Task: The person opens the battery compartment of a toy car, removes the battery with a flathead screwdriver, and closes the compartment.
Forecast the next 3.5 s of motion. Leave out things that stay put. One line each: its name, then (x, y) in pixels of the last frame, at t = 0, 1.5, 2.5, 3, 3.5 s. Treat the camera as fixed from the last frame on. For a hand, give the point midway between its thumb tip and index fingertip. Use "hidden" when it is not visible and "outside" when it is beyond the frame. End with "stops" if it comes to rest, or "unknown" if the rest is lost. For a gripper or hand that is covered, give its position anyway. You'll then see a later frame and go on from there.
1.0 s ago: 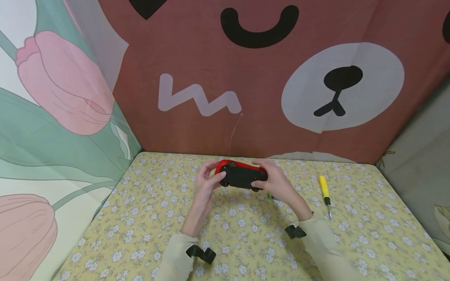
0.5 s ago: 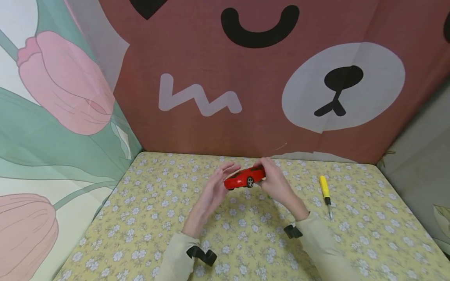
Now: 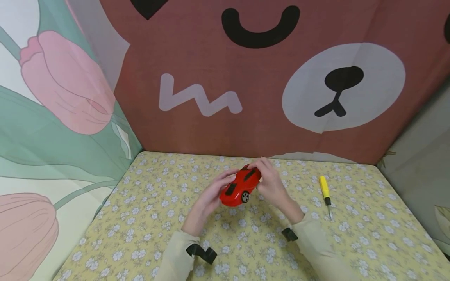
red toy car: (240, 186) (246, 175) (242, 182) stops

